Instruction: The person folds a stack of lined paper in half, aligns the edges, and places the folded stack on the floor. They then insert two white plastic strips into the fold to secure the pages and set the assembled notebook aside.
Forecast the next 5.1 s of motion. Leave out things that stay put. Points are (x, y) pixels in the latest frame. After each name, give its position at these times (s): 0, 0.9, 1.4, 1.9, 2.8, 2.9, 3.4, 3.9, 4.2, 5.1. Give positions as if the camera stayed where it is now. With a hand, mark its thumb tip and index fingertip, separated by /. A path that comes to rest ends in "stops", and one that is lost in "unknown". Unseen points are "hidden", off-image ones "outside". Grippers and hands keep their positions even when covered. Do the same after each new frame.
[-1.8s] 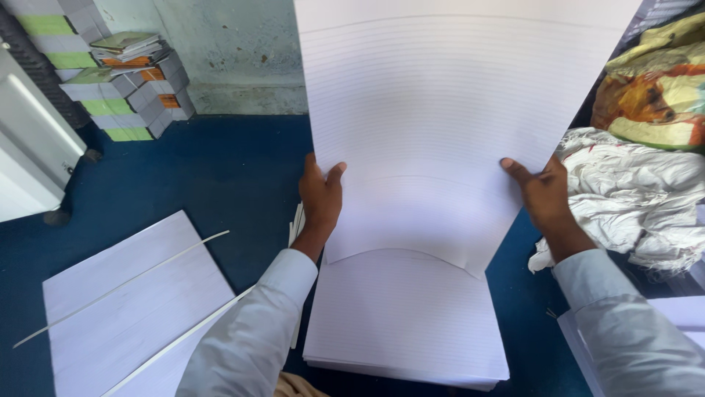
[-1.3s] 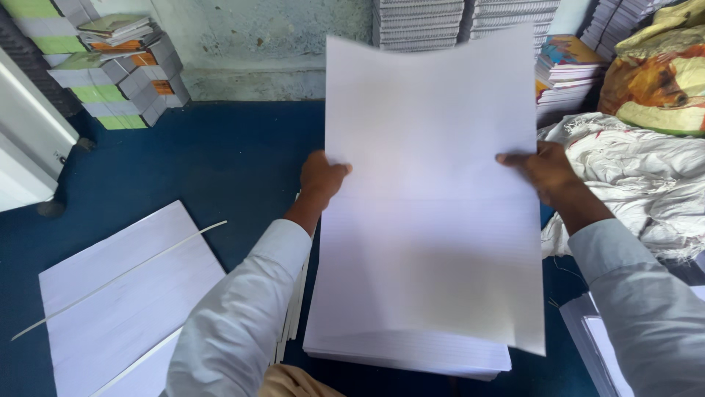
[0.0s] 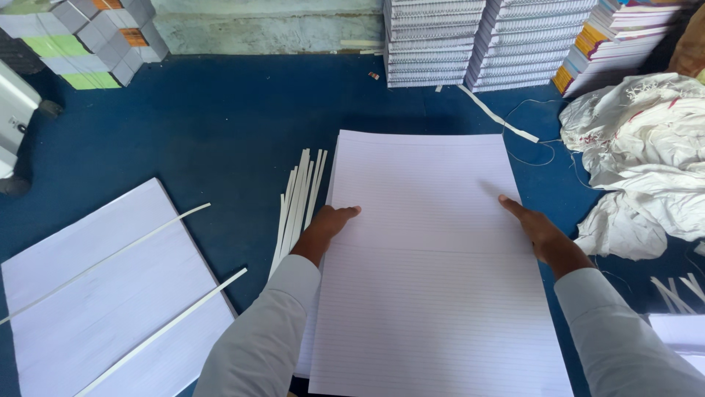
sheaf of lined paper: (432, 249) (430, 248) (431, 248) (434, 242) (433, 244) (431, 244) (433, 248) (444, 247) (426, 237) (162, 246)
left hand: (359, 209)/(336, 216) (340, 214)/(338, 220) (334, 242)/(329, 241) (336, 235)/(330, 243) (336, 236)/(330, 242) (334, 235)/(330, 238) (337, 240)/(333, 244) (342, 227)/(343, 230) (317, 215)/(317, 217) (13, 267)/(11, 273)
right hand: (499, 197)/(508, 210) (517, 230)/(518, 242) (525, 254)/(523, 259) (532, 249)/(532, 255) (529, 248)/(530, 252) (529, 250)/(531, 254) (530, 254)/(531, 257) (542, 228)/(551, 229) (525, 209)/(528, 208) (243, 180)/(250, 181)

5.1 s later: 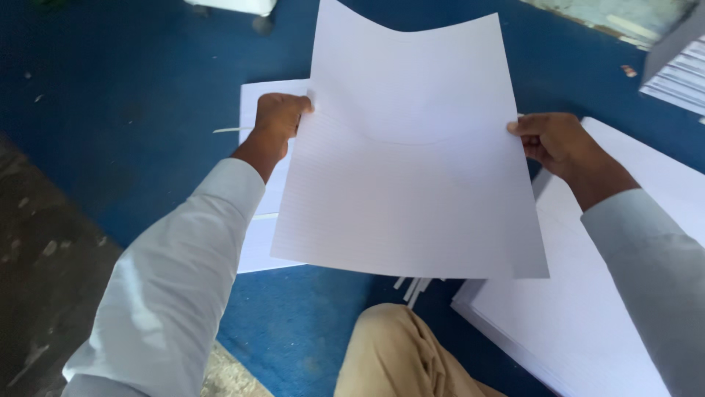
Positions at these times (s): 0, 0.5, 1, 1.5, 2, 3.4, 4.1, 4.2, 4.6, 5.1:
sheaf of lined paper: (410, 146) (324, 139) (317, 147) (321, 149) stops
left hand: (312, 106)/(308, 110) (233, 115)/(230, 116) (238, 127)/(239, 126) (245, 145)/(245, 146) (252, 150)/(251, 153) (252, 146)/(251, 148) (251, 146)/(252, 149) (251, 145)/(251, 147) (251, 149)/(252, 151) (249, 146)/(248, 156)
right hand: (509, 123)/(509, 127) (405, 105)/(408, 105) (390, 128)/(392, 126) (395, 139)/(398, 139) (397, 143)/(399, 147) (394, 139)/(399, 144) (393, 137)/(397, 141) (393, 136)/(397, 140) (395, 143)/(399, 148) (392, 143)/(397, 147)

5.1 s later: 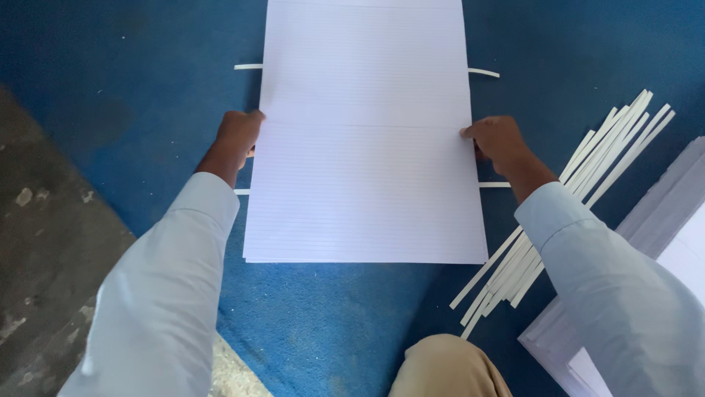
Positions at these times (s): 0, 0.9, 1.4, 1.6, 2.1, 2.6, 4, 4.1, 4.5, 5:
left hand: (264, 113)/(260, 125) (280, 115)/(263, 126) (284, 138)/(269, 133) (285, 138)/(270, 132) (286, 134)/(270, 128) (287, 139)/(267, 132) (280, 138)/(268, 131) (280, 138)/(268, 130) (282, 142)/(249, 126) (250, 197)/(242, 188)
right hand: (461, 129)/(465, 133) (461, 95)/(460, 127) (465, 139)/(470, 138) (460, 139)/(465, 139) (459, 136)/(468, 136) (451, 137)/(469, 121) (448, 136)/(474, 113) (450, 137)/(476, 119) (477, 142)/(496, 130) (499, 183)/(503, 204)

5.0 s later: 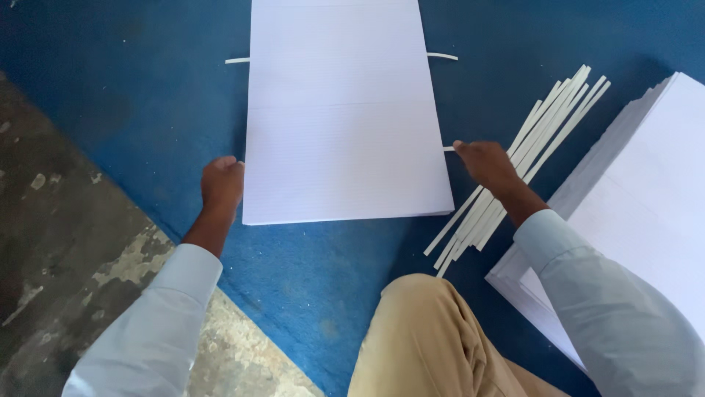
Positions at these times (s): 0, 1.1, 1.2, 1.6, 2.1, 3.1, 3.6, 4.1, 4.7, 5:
left hand: (240, 165)/(233, 160) (255, 176)/(245, 192) (253, 175)/(249, 190) (252, 176)/(250, 187) (264, 183)/(241, 189) (264, 225)/(244, 193) (263, 223)/(242, 196) (267, 234)/(253, 212) (268, 235)/(253, 213) (266, 225)/(243, 191)
right hand: (457, 142)/(464, 163) (437, 171)/(443, 188) (439, 169)/(444, 184) (433, 166)/(440, 182) (425, 172)/(434, 185) (439, 223)/(454, 198) (440, 223)/(453, 208) (437, 228)/(451, 210) (434, 227)/(450, 207) (424, 217)/(456, 182)

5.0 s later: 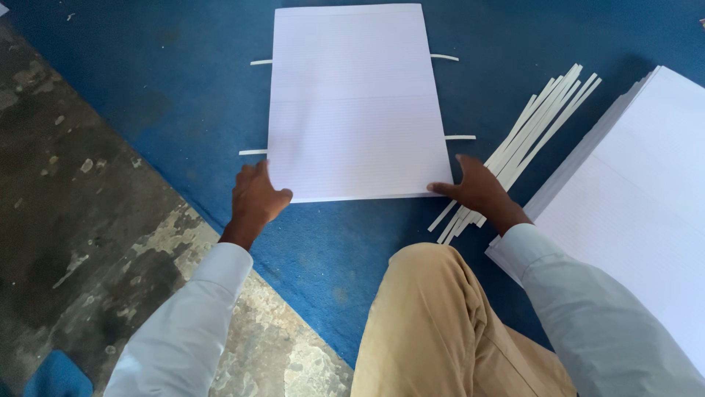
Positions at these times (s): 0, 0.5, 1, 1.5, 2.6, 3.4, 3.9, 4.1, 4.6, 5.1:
left hand: (286, 196)/(266, 166) (305, 195)/(307, 181) (385, 188)/(389, 169) (376, 188)/(366, 164) (324, 140)/(313, 134) (282, 94)/(274, 107) (283, 90)/(279, 100) (283, 92)/(276, 101) (284, 87)/(275, 98) (287, 98)/(275, 104)
right hand: (429, 189)/(458, 158) (438, 181)/(446, 171) (436, 182)/(444, 171) (437, 182)/(447, 170) (444, 158)/(453, 162) (439, 88)/(440, 105) (434, 86)/(436, 108) (433, 92)/(441, 109) (434, 99)/(438, 112) (435, 104)/(444, 110)

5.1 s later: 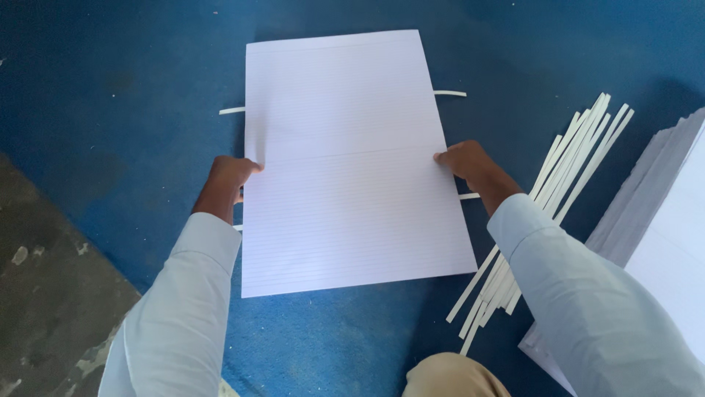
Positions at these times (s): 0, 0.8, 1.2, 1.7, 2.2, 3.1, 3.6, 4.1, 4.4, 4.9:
thin white strip: hidden hidden hidden hidden (554, 210) (534, 180) (470, 153) (393, 137) (362, 137) (333, 133)
left hand: (260, 166)/(247, 170) (258, 154)/(243, 164) (341, 136)/(336, 132) (441, 179)/(437, 179) (472, 183)/(469, 184) (505, 171)/(493, 178) (486, 149)/(485, 153) (420, 136)/(417, 142) (387, 137)/(386, 140) (346, 130)/(341, 131)
right hand: (435, 155)/(446, 158) (450, 150)/(452, 160) (524, 192)/(541, 207) (529, 206)/(544, 216) (540, 208)/(550, 216) (533, 162)/(530, 171) (483, 172)/(480, 175) (485, 161)/(494, 138) (419, 199)/(426, 177) (382, 228)/(392, 192)

